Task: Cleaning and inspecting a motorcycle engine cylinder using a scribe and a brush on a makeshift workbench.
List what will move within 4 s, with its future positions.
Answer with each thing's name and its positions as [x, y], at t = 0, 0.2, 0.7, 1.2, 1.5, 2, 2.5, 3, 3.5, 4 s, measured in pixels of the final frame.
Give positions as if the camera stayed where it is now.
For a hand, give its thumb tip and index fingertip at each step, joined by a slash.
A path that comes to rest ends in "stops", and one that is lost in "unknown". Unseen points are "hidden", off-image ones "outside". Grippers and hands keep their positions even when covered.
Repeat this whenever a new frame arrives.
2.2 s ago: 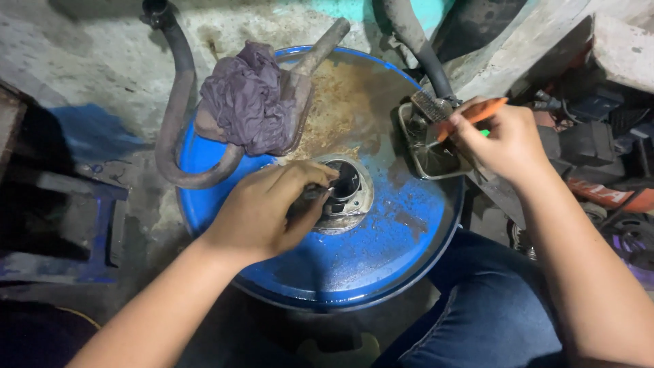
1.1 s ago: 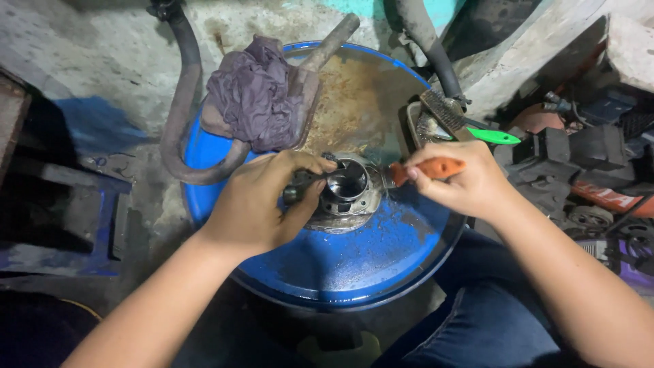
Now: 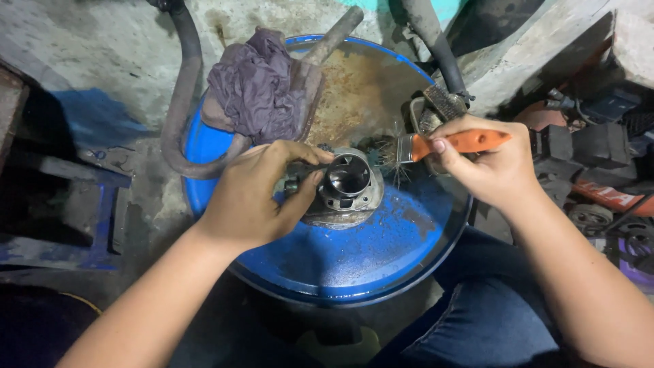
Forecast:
orange-handled paintbrush: [439, 145] [433, 151] [403, 206] [444, 151] [423, 175] [411, 136] [397, 136] [319, 142] [323, 209] [346, 146]
dark flat metal scribe tool: [309, 169] [310, 169] [310, 171] [306, 176] [304, 174] [303, 174] [285, 174] [249, 170] [217, 162] [211, 158]
left hand: [317, 174]/[315, 163] [320, 176]/[322, 162] [320, 177]/[320, 164] [316, 183]/[319, 168] [313, 180]/[317, 167] [313, 183]/[316, 168] [294, 181]/[299, 167] [267, 177]/[265, 158] [233, 170]/[219, 155] [232, 166]/[217, 149]
right hand: [435, 140]/[436, 144] [429, 148]/[433, 153] [400, 211]/[406, 209] [445, 140]/[446, 152] [423, 164]/[422, 175] [413, 132]/[410, 133] [396, 128]/[397, 141] [306, 146]/[315, 147] [311, 220]/[322, 215] [341, 150]/[345, 142]

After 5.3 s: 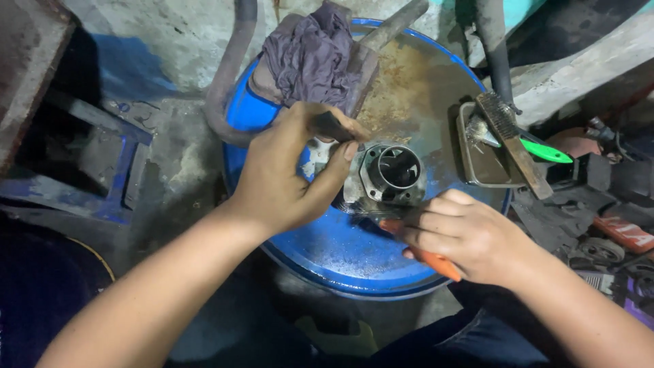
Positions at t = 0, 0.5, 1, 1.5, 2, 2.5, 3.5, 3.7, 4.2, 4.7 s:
orange-handled paintbrush: [409, 241] [518, 180] [512, 164] [561, 153] [444, 212] [449, 219] [445, 227] [448, 229] [386, 235] [422, 231]
dark flat metal scribe tool: [332, 130] [365, 142] [363, 147] [363, 147] [364, 142] stops
left hand: [350, 147]/[355, 128] [373, 158]/[375, 138] [363, 161]/[369, 145] [367, 163]/[372, 149] [369, 160]/[373, 146] [371, 160]/[371, 140] [369, 162]/[367, 143] [370, 161]/[365, 144] [372, 163]/[366, 146] [363, 163]/[357, 138]
right hand: [403, 253]/[399, 237] [528, 180]/[519, 177] [515, 165]/[508, 170] [576, 144]/[562, 148] [458, 230]/[448, 215] [453, 230]/[451, 224] [437, 236]/[453, 234] [440, 236]/[446, 230] [381, 240]/[367, 220] [417, 233]/[434, 238]

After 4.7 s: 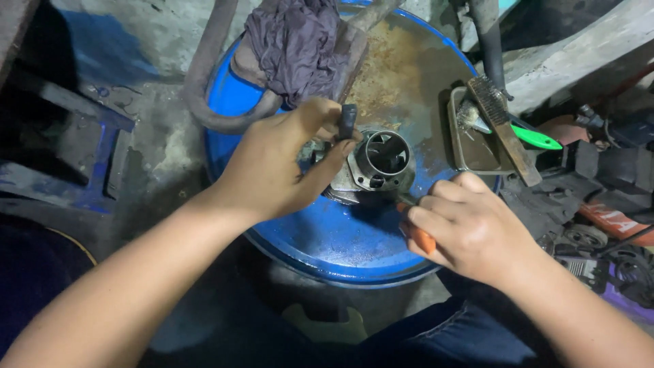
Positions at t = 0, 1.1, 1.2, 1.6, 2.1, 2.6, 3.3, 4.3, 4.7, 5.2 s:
orange-handled paintbrush: [411, 220] [392, 240] [371, 248] [344, 254] [371, 257] [409, 249] [409, 245] [419, 242] [462, 218] [501, 149]
dark flat metal scribe tool: [346, 126] [343, 130] [343, 130] [340, 131] [338, 130] [339, 127] [343, 127] [352, 129] [357, 134] [360, 138]
left hand: [349, 149]/[343, 122] [345, 151]/[341, 126] [345, 149]/[340, 126] [346, 151]/[340, 132] [340, 149]/[337, 125] [342, 149]/[337, 122] [347, 149]/[337, 132] [354, 151]/[349, 132] [357, 156]/[353, 136] [362, 160]/[355, 145]
right hand: [405, 222]/[423, 227] [397, 274]/[398, 258] [372, 251]/[378, 256] [341, 247]/[346, 259] [365, 259]/[375, 267] [412, 255]/[417, 260] [404, 252]/[424, 258] [417, 240]/[436, 256] [453, 224]/[484, 233] [505, 146]/[508, 154]

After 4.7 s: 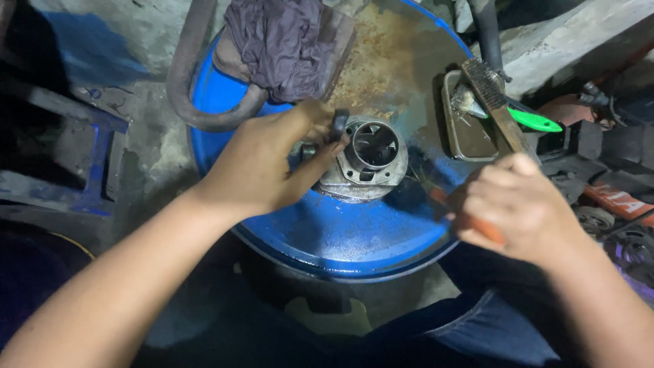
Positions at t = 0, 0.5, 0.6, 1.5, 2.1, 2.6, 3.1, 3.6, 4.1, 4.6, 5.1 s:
orange-handled paintbrush: [455, 209] [497, 134] [499, 133] [354, 222] [428, 196] [495, 134] [474, 150] stops
dark flat metal scribe tool: [338, 128] [343, 131] [343, 131] [322, 105] [326, 111] [342, 139] [383, 184] [415, 201] [419, 194] [422, 193] [418, 206]
left hand: [340, 151]/[335, 130] [346, 154]/[338, 139] [347, 155]/[339, 138] [329, 130]/[315, 109] [332, 140]/[312, 112] [342, 147]/[357, 122] [374, 191]/[386, 174] [360, 165]/[377, 154] [362, 175]/[371, 160] [355, 183]/[370, 163] [351, 168]/[364, 157]
right hand: [446, 215]/[478, 223] [502, 131]/[506, 139] [501, 133]/[500, 135] [344, 233]/[333, 209] [430, 213]/[440, 202] [498, 148]/[488, 130] [442, 206]/[437, 160] [448, 206]/[446, 204] [443, 199]/[450, 197] [449, 200]/[466, 195] [434, 220]/[448, 220]

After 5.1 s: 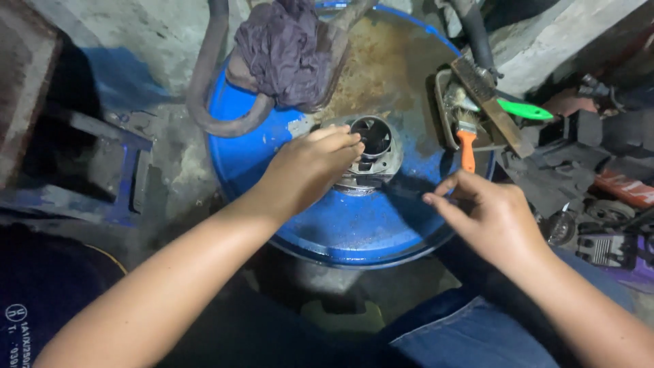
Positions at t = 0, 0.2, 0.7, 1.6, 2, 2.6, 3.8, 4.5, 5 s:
dark flat metal scribe tool: [414, 190] [420, 188] [415, 182] [404, 174] [410, 181] [429, 174] [415, 178] stops
left hand: [350, 159]/[362, 148] [355, 158]/[362, 152] [352, 149]/[357, 145] [361, 151]/[364, 146] [363, 149]/[366, 146] [371, 158]/[365, 146] [372, 149]/[364, 146] [372, 155]/[361, 148] [373, 148]/[363, 142]
right hand: [429, 202]/[442, 201] [433, 190]/[442, 190] [433, 176]/[439, 166] [418, 167]/[419, 162] [434, 173]/[430, 171] [454, 163]/[449, 163] [437, 167]/[433, 167] [434, 169]/[432, 169] [434, 172]/[433, 176]

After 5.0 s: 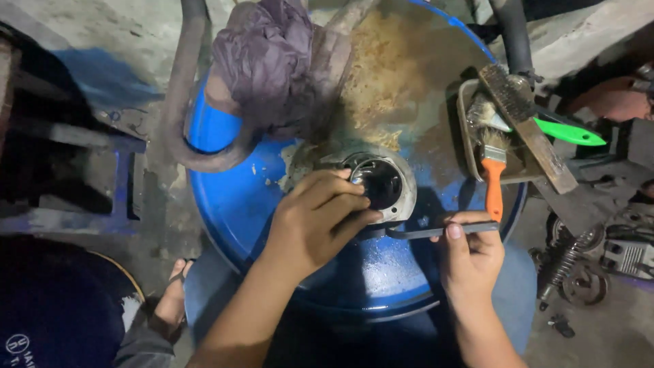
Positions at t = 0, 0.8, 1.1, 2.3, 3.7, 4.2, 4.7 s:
dark flat metal scribe tool: [431, 232] [472, 177] [462, 204] [510, 213] [433, 227] [424, 227] [440, 228]
left hand: [379, 214]/[366, 205] [380, 159]/[397, 135] [395, 231]/[394, 175] [419, 189]/[414, 187] [425, 171]/[419, 167] stops
right hand: [452, 224]/[452, 224] [516, 142]/[503, 148] [487, 207]/[456, 190] [564, 237]/[532, 209] [465, 224]/[453, 216] [449, 221]/[443, 214] [468, 222]/[459, 218]

